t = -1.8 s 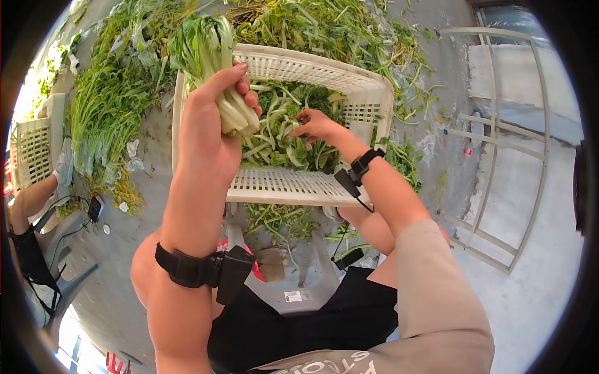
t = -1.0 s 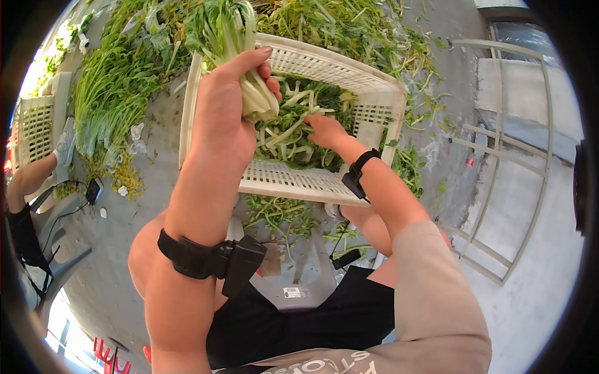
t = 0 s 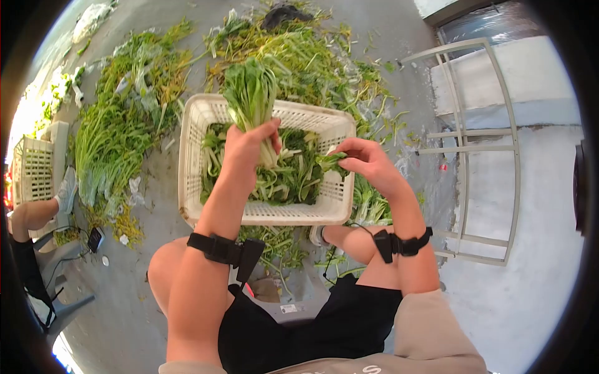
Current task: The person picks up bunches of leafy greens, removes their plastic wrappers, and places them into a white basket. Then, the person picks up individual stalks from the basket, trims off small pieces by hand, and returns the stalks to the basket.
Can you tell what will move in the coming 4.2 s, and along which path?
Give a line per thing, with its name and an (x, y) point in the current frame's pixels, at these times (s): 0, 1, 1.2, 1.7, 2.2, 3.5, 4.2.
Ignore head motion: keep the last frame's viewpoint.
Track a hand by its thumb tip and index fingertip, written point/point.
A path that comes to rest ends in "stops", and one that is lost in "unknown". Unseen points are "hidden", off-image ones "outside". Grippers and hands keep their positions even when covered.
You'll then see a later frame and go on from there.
bunch of leafy greens: (254, 108) (314, 129) (289, 116) (256, 112) (263, 114) (177, 79) (182, 109)
thin leafy stalk: (332, 162) (336, 130) (295, 116) (264, 98) (273, 99) hidden hidden
left hand: (276, 121)/(274, 126) (323, 155)/(322, 144) (294, 133)/(299, 124) (261, 116)/(265, 107) (267, 119)/(269, 110) (168, 104)/(185, 73) (178, 100)/(192, 92)
right hand: (339, 164)/(334, 158) (365, 125)/(357, 125) (383, 157)/(380, 153) (436, 327)/(422, 334) (429, 330)/(420, 340) (309, 145)/(307, 146) (279, 159)/(271, 147)

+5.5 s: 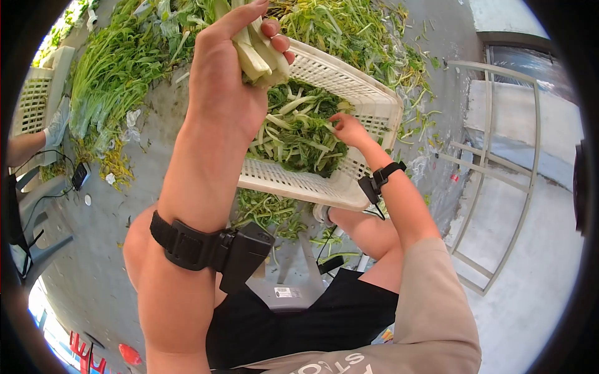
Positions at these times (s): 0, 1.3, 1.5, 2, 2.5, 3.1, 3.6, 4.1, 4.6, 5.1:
bunch of leafy greens: (251, 37) (280, 56) (274, 41) (334, 72) (371, 66) (354, 74) (370, 79) (374, 84) (374, 83) (378, 86)
pale leafy stalk: hidden (314, 144) (319, 134) (415, 123) (408, 112) (425, 110) (434, 103) (424, 104) (426, 108) (427, 109)
curved leafy stalk: hidden hidden hidden (400, 128) (390, 111) (373, 102) (390, 107) (391, 112) (395, 112) (397, 114)
left hand: outside/(268, 6) (281, 19)/(284, 24) (296, 26)/(292, 36) (356, 90)/(350, 92) (395, 106)/(382, 93) (372, 104)/(361, 89) (385, 111)/(374, 95) (385, 112)/(375, 99) (384, 111)/(377, 101) (389, 113)/(380, 104)
right hand: (336, 134)/(331, 124) (315, 148)/(321, 144) (331, 146)/(336, 146) (416, 140)/(412, 138) (407, 123)/(401, 120) (425, 115)/(421, 111) (432, 106)/(423, 103) (401, 119)/(411, 102) (404, 120)/(415, 108) (406, 121)/(416, 111)

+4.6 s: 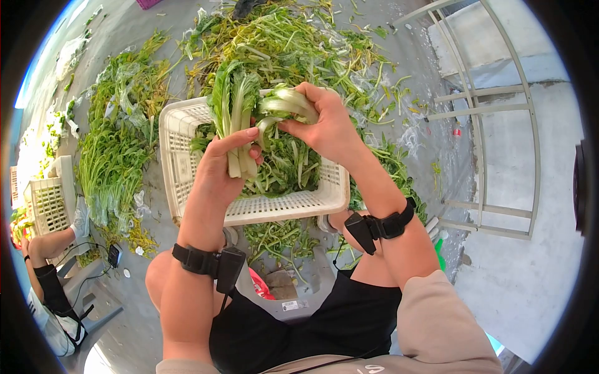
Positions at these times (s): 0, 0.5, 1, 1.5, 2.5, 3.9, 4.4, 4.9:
bunch of leafy greens: (234, 114) (238, 115) (234, 117) (235, 128) (251, 140) (248, 138) (246, 136) (241, 133)
pale leafy stalk: (296, 99) (297, 100) (304, 92) (319, 91) (298, 85) (354, 94) (304, 97) (297, 105)
curved leafy stalk: (267, 123) (268, 124) (270, 113) (289, 104) (268, 110) (346, 92) (291, 110) (282, 116)
left hand: (251, 130)/(252, 123) (253, 130)/(255, 124) (245, 124)/(247, 121) (243, 122)/(248, 124) (245, 131)/(262, 135) (260, 135)/(264, 137) (257, 130)/(263, 132) (250, 127)/(257, 126)
right hand: (278, 125)/(285, 107) (279, 124)/(289, 109) (289, 110)/(301, 98) (300, 98)/(303, 91) (278, 109)/(273, 92) (355, 76)/(346, 80) (291, 94)/(289, 96) (284, 104)/(283, 103)

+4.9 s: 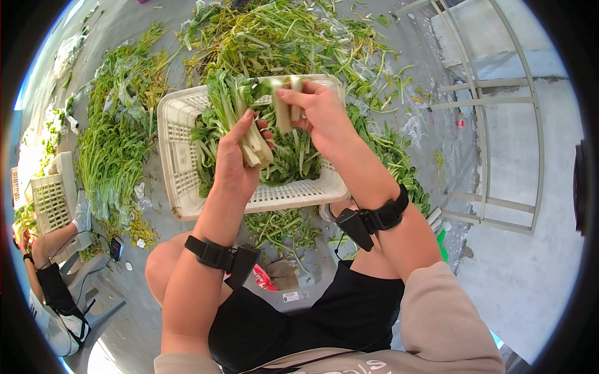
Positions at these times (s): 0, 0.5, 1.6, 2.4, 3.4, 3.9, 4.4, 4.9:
bunch of leafy greens: (238, 120) (238, 120) (264, 150) (264, 126) (268, 127) (208, 107) (112, 126) (113, 145)
pale leafy stalk: (296, 90) (264, 98) (333, 84) (272, 119) hidden hidden hidden hidden
curved leafy stalk: (280, 101) (253, 124) hidden hidden hidden hidden hidden hidden
left hand: (247, 113)/(255, 112) (242, 112)/(254, 108) (241, 175)/(238, 169) (259, 112)/(276, 131) (288, 130)/(281, 136) (208, 142)/(196, 133) (127, 136)/(128, 138) (113, 135)/(123, 131)
right hand: (282, 89)/(281, 89) (260, 110)/(259, 113) (338, 69)/(325, 71) (274, 110)/(274, 111) (305, 79)/(305, 75) (289, 98)/(287, 100) (248, 155)/(255, 155) (227, 150)/(233, 147)

